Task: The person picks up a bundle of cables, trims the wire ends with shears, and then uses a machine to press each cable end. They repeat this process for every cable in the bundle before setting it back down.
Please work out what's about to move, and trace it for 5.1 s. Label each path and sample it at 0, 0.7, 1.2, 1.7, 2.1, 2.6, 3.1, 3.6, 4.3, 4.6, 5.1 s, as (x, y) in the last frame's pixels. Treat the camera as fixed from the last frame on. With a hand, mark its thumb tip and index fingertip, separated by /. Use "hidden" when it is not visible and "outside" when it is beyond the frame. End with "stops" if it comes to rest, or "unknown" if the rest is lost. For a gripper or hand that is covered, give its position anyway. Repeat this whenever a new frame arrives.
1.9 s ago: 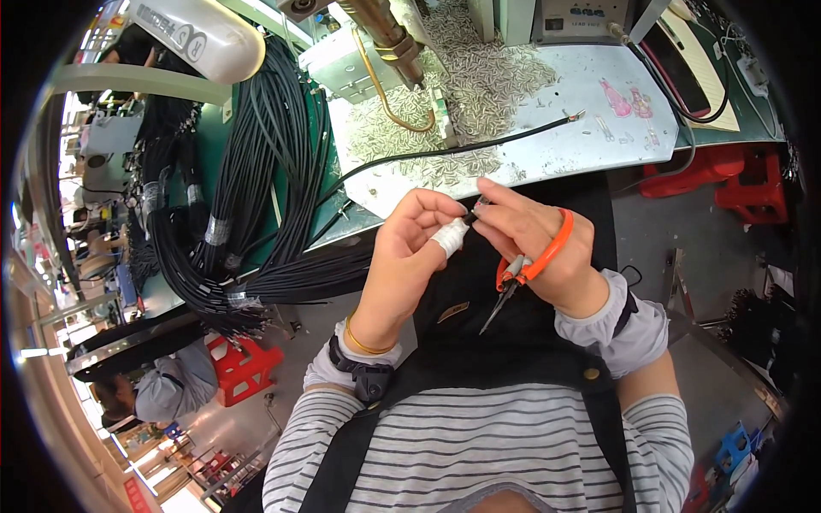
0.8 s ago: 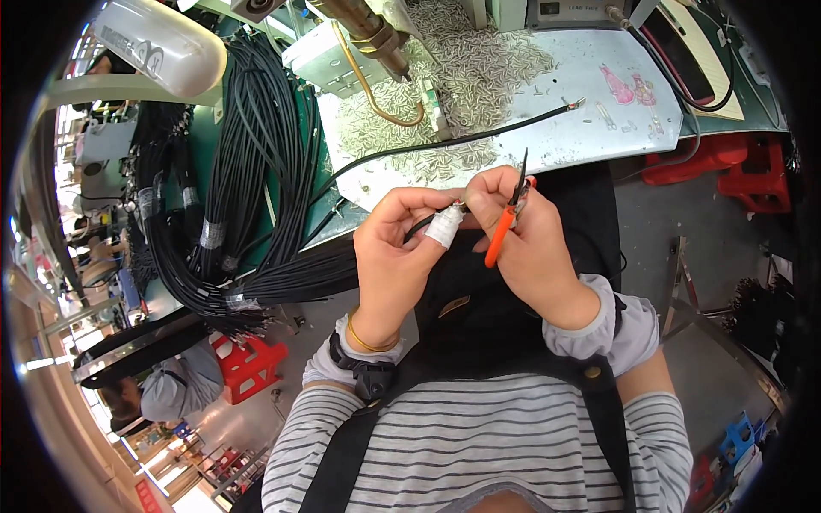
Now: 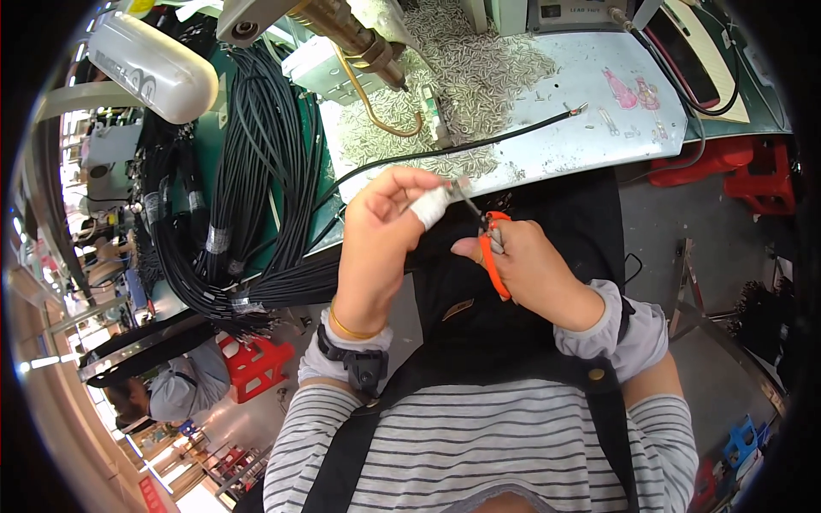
orange-handled shears: (490, 239) (466, 98) (464, 98) (569, 184) (527, 220) (504, 240) (486, 265) (325, 299) (282, 329) (285, 324) (285, 289)
single black cable: (408, 218) (389, 201) (389, 204) hidden hidden hidden hidden hidden hidden hidden hidden
bundle of black cables: (299, 186) (299, 186) (299, 186) (299, 186) (279, 150) (283, 138) (115, 260) (186, 359) (155, 307) (163, 328) (169, 262)
bundle of black cables: (290, 289) (290, 289) (290, 289) (290, 289) (290, 289) (290, 289) (290, 289) (290, 289) (232, 231) (132, 216) (143, 178)
left hand: (432, 196)/(429, 178) (404, 127)/(402, 122) (408, 125)/(403, 118) (338, 217)/(302, 191) (311, 194)/(272, 170) (309, 166)/(285, 142) (39, 267)/(41, 249) (156, 341)/(143, 312) (149, 167)/(162, 157) (117, 276)/(126, 259) (132, 210)/(141, 201)
right hand: (460, 248)/(492, 257) (441, 112)/(444, 118) (441, 113)/(446, 118) (519, 177)/(524, 187) (488, 219)/(495, 224) (473, 241)/(480, 247) (457, 268)/(467, 270) (314, 314)/(265, 288) (260, 328)/(236, 303) (273, 336)/(233, 317) (261, 292)/(247, 269)

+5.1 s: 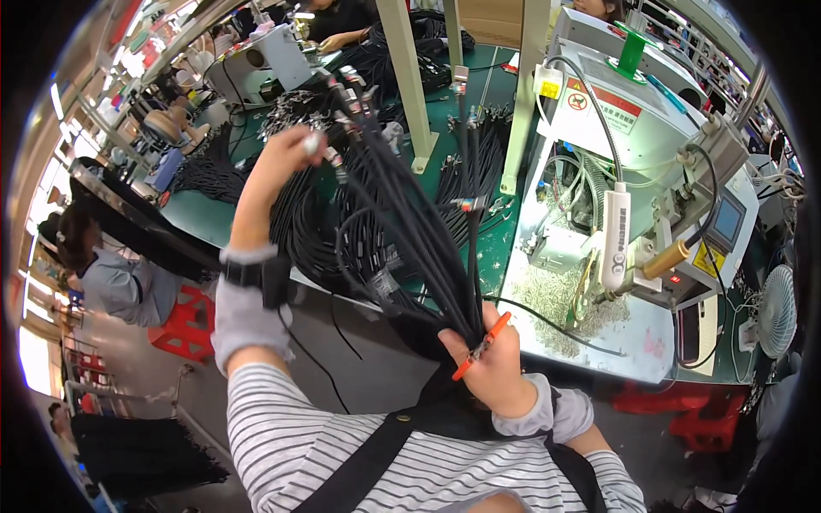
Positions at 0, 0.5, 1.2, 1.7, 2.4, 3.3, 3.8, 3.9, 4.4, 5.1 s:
orange-handled shears: (480, 349) (468, 354) (487, 360) (511, 373) (534, 381) (550, 398) (514, 414) (515, 421) (528, 386) (541, 386)
bundle of black cables: (430, 263) (435, 302) (482, 325) (479, 377) (483, 396) (489, 375) (510, 376) (504, 377) (498, 368) (443, 410)
left hand: (318, 141)/(326, 144) (368, 223)/(380, 210) (393, 272)/(416, 254) (489, 329)/(485, 281) (461, 334)/(472, 306) (502, 344)/(499, 324) (511, 334)/(511, 320) (490, 316)/(497, 312) (510, 360)/(516, 340) (260, 331)/(278, 307)
right hand: (446, 336)/(456, 316) (438, 342)/(444, 330) (463, 336)/(460, 323) (483, 352)/(483, 340) (507, 366)/(504, 370) (531, 369)/(541, 353) (496, 382)/(511, 374) (491, 391)/(503, 383) (519, 376)/(520, 368) (526, 375)/(531, 368)

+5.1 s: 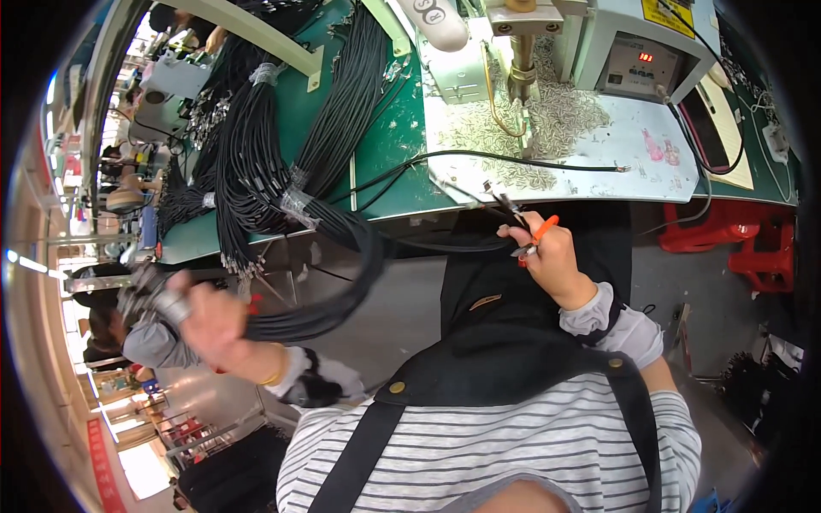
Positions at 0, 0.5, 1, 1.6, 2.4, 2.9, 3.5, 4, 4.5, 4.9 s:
orange-handled shears: (534, 241) (506, 246) (510, 251) (512, 262) (559, 281) (565, 248) (565, 236) (552, 252) (620, 219) (552, 254)
bundle of black cables: (321, 308) (428, 219) (444, 219) (423, 221) (443, 211) (484, 234) (473, 253) (445, 264) (435, 265) (454, 214)
left hand: (199, 302)/(203, 275) (471, 204)/(471, 184) (496, 214)/(499, 194) (465, 206)/(466, 191) (497, 225)/(501, 202) (532, 243)/(534, 226) (539, 250)/(537, 234) (559, 245)/(553, 224) (546, 224)/(548, 205) (504, 215)/(510, 200)
right hand: (510, 234)/(510, 223) (495, 235)/(494, 235) (503, 257)/(498, 252) (502, 256)/(500, 241) (528, 262)/(531, 244) (518, 260)/(506, 185) (518, 240)/(517, 201) (516, 249)/(505, 195) (579, 194)/(572, 176) (539, 208)/(529, 194)

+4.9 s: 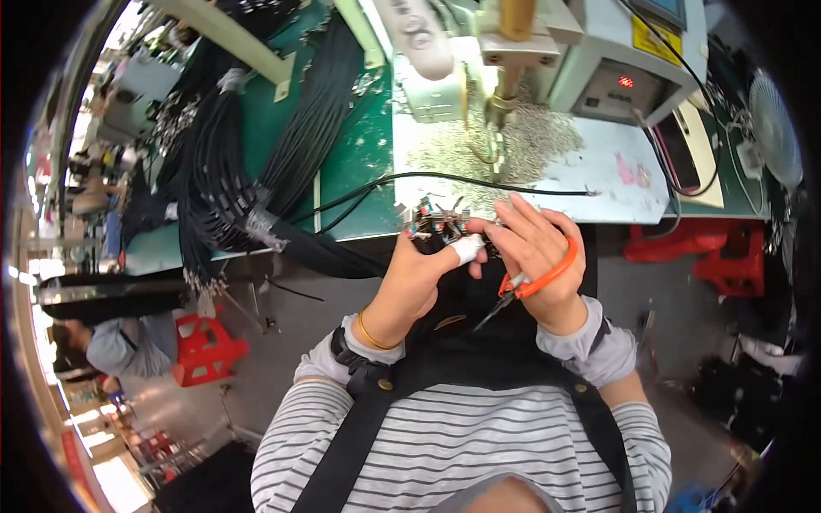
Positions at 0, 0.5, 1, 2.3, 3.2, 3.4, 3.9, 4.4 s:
orange-handled shears: (523, 285) (533, 279) (540, 269) (551, 186) (522, 157) (531, 164) (523, 236) (540, 220)
bundle of black cables: (423, 244) (435, 240) (440, 241) (453, 217) (448, 212) (449, 219) (436, 239) (436, 244)
left hand: (476, 246)/(481, 230) (479, 242)/(481, 221) (487, 243)/(484, 228) (476, 163)/(474, 156) (468, 162)/(469, 153) (469, 171)/(472, 162) (480, 245)/(481, 230) (484, 253)/(483, 235)
right hand: (511, 238)/(502, 225) (508, 238)/(511, 226) (510, 235)/(512, 228) (526, 181)/(525, 198) (500, 160)/(505, 164) (507, 164)/(508, 171) (495, 222)/(499, 215) (487, 226)/(499, 226)

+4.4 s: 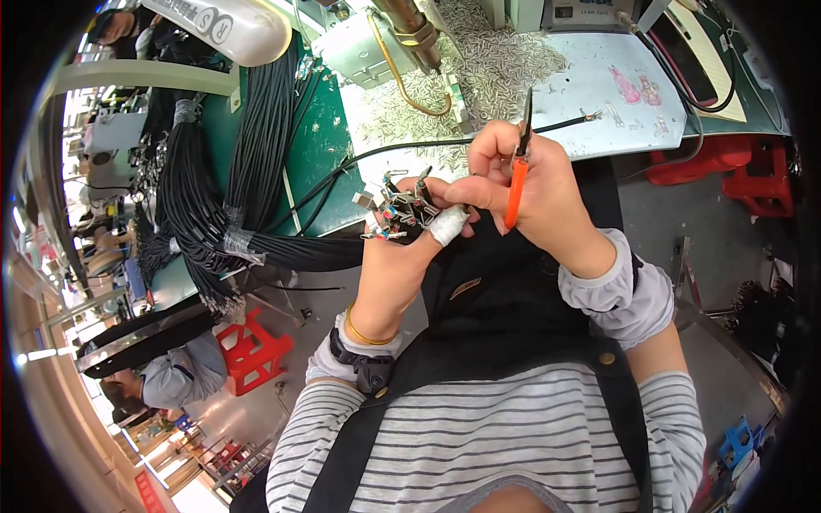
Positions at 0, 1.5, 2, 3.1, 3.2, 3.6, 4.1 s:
orange-handled shears: (520, 164) (510, 227) (510, 212) (482, 87) (483, 86) (484, 85) (510, 114)
bundle of black cables: (400, 221) (405, 228) (392, 230) (417, 181) (416, 180) (418, 180) (406, 191)
left hand: (463, 217)/(457, 194) (462, 213)/(449, 193) (447, 214)/(435, 200) (424, 104)/(425, 105) (424, 107)/(425, 105) (425, 110)/(425, 104) (427, 146)/(431, 133)
right hand: (453, 186)/(470, 183) (479, 199)/(480, 191) (482, 215)/(495, 211) (463, 93)/(464, 103) (464, 95)/(464, 105) (466, 96)/(463, 106) (473, 122)/(480, 128)

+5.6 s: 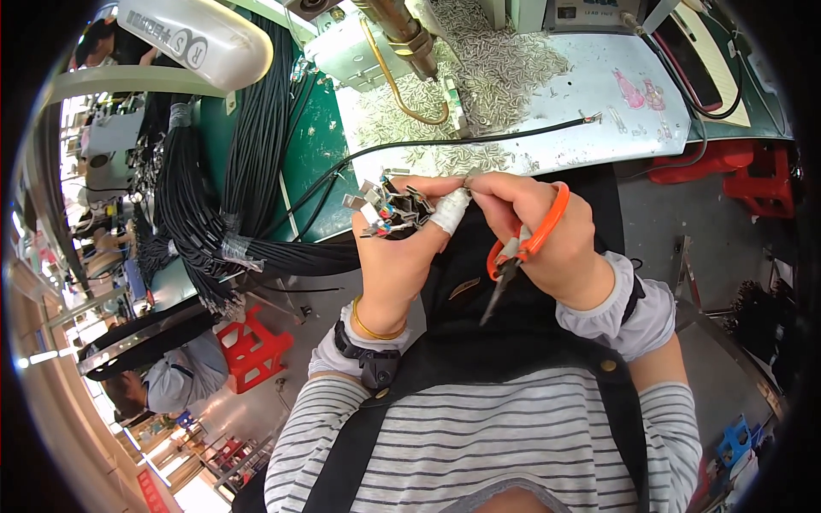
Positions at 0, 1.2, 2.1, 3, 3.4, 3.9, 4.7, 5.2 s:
orange-handled shears: (518, 251) (523, 196) (485, 95) (516, 172) (521, 254) (534, 219) (525, 244) (524, 254)
bundle of black cables: (398, 221) (412, 192) (416, 185) (406, 230) (402, 238) (393, 220) (407, 232) (403, 230)
left hand: (457, 209)/(446, 179) (436, 145)/(436, 135) (424, 112)/(426, 103) (462, 223)/(453, 197) (435, 228)/(442, 197) (444, 213)/(448, 188) (463, 218)/(450, 195) (461, 216)/(451, 199)
right hand: (490, 197)/(483, 178) (482, 197)/(503, 211) (463, 103)/(467, 104) (479, 188)/(466, 163) (492, 195)/(474, 188) (483, 194)/(482, 186) (492, 200)/(493, 191) (491, 205)/(493, 195)

